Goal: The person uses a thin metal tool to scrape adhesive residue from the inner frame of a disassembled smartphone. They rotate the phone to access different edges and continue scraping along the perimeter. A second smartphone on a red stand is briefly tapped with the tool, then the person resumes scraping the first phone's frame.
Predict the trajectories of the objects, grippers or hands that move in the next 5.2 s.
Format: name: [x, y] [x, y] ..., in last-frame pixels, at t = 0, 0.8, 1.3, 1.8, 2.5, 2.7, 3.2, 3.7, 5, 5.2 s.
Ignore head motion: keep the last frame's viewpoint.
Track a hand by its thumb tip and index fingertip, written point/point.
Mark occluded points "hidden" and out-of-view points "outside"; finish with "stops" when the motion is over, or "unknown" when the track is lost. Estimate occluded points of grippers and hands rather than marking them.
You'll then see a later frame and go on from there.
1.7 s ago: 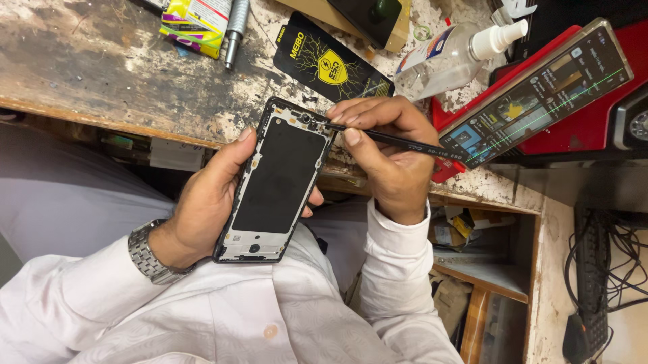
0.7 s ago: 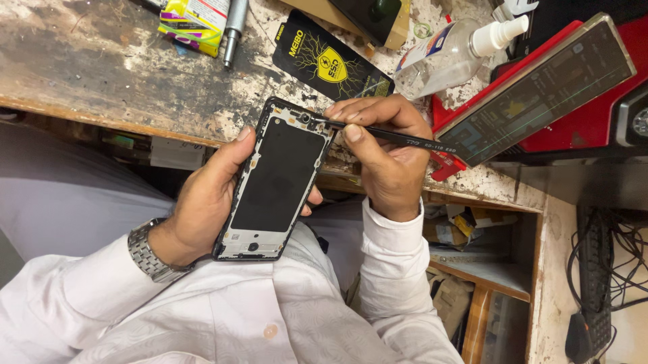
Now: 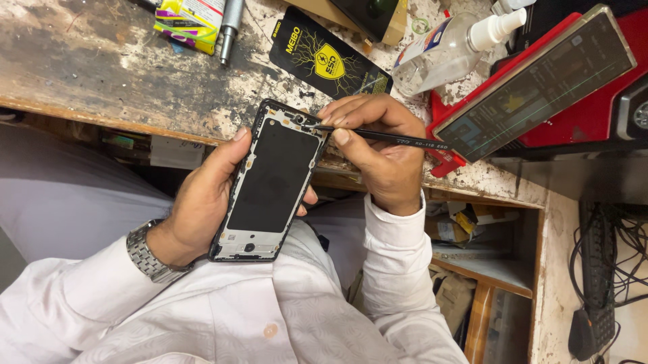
disassembled smartphone frame: [271, 181] [271, 179] [272, 177] [270, 182] [275, 185] [276, 186] [278, 182] [274, 182] [284, 185] [283, 179]
black metal tweezers: [380, 136] [377, 140] [367, 163] [343, 161] [368, 166] [374, 166] [424, 169] [350, 169] [398, 160] [439, 170]
left hand: [241, 131]/[304, 150] [240, 132]/[305, 153] [241, 133]/[303, 150] [251, 140]/[301, 143] [263, 149]/[311, 138] [264, 149]/[312, 140] [259, 140]/[307, 152] [251, 138]/[297, 148] [265, 144]/[311, 150] [259, 139]/[307, 150]
right hand: [338, 131]/[347, 127] [340, 137]/[352, 131] [330, 132]/[344, 136] [320, 130]/[330, 141] [331, 133]/[357, 150] [337, 134]/[364, 151] [393, 132]/[415, 152] [310, 140]/[334, 155] [354, 124]/[384, 138] [403, 118]/[424, 145]

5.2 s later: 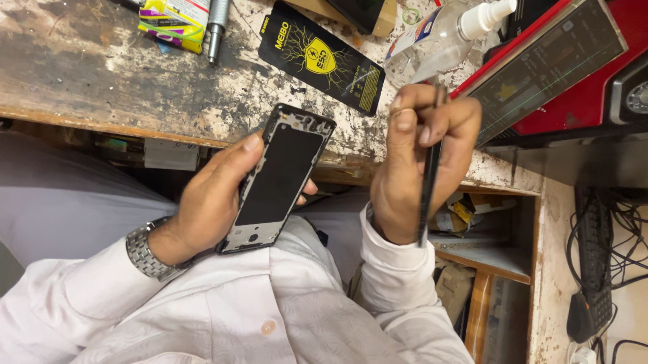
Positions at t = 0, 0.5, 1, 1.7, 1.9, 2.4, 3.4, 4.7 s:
black metal tweezers: [431, 164] [342, 161] [337, 158] [378, 140] [396, 138] [380, 146] [379, 136] [374, 135]
left hand: [251, 139]/[300, 149] [249, 139]/[301, 145] [252, 143]/[299, 148] [242, 131]/[299, 155] stops
right hand: [393, 113]/[415, 139] [304, 134]/[325, 157] [319, 131]/[323, 138] [371, 96]/[379, 107] [370, 107]/[376, 100] [347, 133]/[356, 115] [344, 126]/[355, 122] [340, 127]/[350, 122]

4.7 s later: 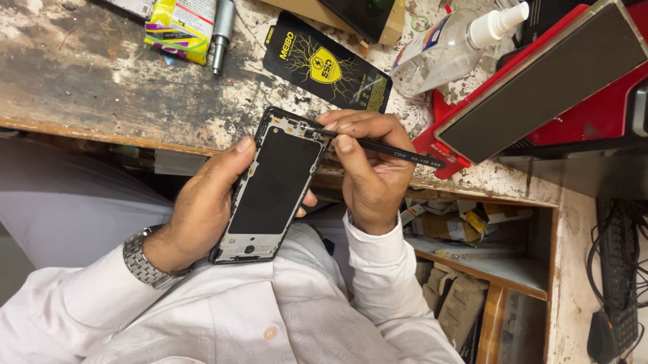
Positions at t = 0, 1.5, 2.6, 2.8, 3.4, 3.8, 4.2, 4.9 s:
disassembled smartphone frame: [271, 187] [273, 186] [274, 194] [273, 193] [242, 172] [238, 143] [232, 138] [231, 134]
black metal tweezers: [377, 147] [380, 150] [331, 144] [335, 145] [482, 208] [486, 195] [506, 211] [487, 190]
left hand: [242, 141]/[301, 159] [244, 141]/[300, 158] [257, 154]/[296, 146] [259, 152]/[301, 151] [200, 107]/[282, 125] [192, 71]/[280, 92] [190, 68]/[276, 89] [186, 65]/[277, 88]
right hand: [341, 138]/[352, 133] [351, 140]/[359, 134] [306, 136]/[313, 123] [312, 136]/[320, 123] [478, 165]/[498, 168] [476, 161]/[494, 162] [495, 180]/[514, 180] [466, 168]/[480, 165]

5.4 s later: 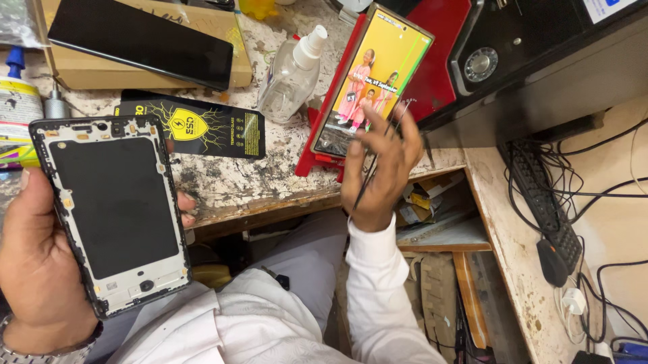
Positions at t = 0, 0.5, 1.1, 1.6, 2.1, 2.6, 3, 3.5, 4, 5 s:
black metal tweezers: [375, 165] [380, 173] [409, 153] [383, 166] [384, 146] [381, 172] [404, 184] [365, 198] [361, 194] [368, 195]
right hand: [358, 140]/[361, 136] [364, 150]/[368, 143] [389, 131]/[395, 121] [367, 144]/[367, 137] [371, 123]/[373, 114] [371, 153]/[370, 149] [392, 163]/[395, 156] [351, 175]/[356, 173] [350, 164]/[354, 162] [364, 174]/[359, 173]

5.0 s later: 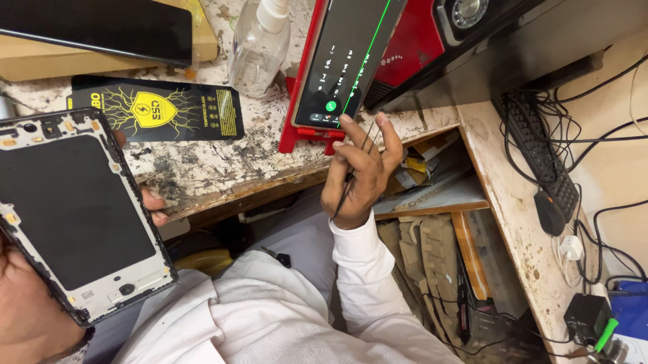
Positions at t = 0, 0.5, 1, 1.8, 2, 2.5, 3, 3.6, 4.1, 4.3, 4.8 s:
disassembled smartphone frame: hidden hidden hidden hidden hidden hidden hidden hidden hidden [73, 225] [103, 216]
black metal tweezers: [352, 171] [352, 170] [353, 144] [365, 129] [393, 113] [374, 93] [385, 128] [344, 180] [341, 183] [317, 204] [230, 167]
right hand: [346, 148]/[340, 148] [344, 144]/[337, 141] [340, 120]/[336, 112] [352, 94]/[346, 86] [383, 90]/[377, 80] [360, 71]/[356, 56] [374, 106]/[370, 95] [337, 148]/[330, 145] [336, 145]/[328, 146] [293, 179]/[294, 178] [194, 156]/[205, 129]

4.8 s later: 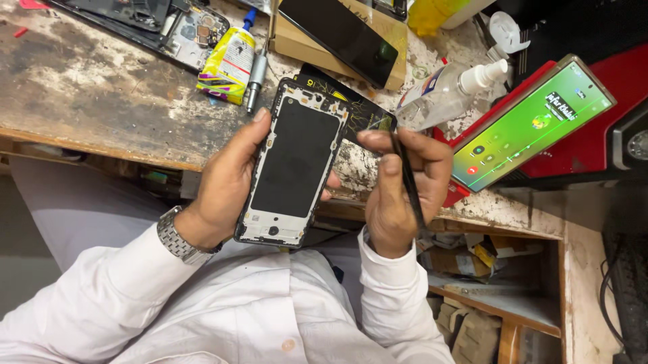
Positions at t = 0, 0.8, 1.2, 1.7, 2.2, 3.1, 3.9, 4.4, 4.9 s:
disassembled smartphone frame: [292, 164] [300, 164] [303, 159] [307, 159] [302, 158] [306, 163] [305, 165] [307, 166] [307, 159]
black metal tweezers: [408, 180] [387, 150] [410, 169] [413, 156] [421, 167] [404, 156] [404, 152] [400, 156] [424, 164]
left hand: [259, 113]/[325, 134] [286, 111]/[339, 139] [280, 100]/[341, 129] [286, 100]/[347, 129] [280, 99]/[341, 123] [286, 111]/[342, 136] [288, 115]/[337, 140] [288, 115]/[337, 141] [286, 104]/[345, 129]
right hand: [391, 158]/[404, 142] [353, 134]/[363, 131] [394, 154]/[404, 146] [396, 142]/[391, 141] [411, 152]/[424, 144] [370, 133]/[378, 130] [377, 137]/[384, 134] [369, 140]/[374, 138] [417, 151]/[420, 146]

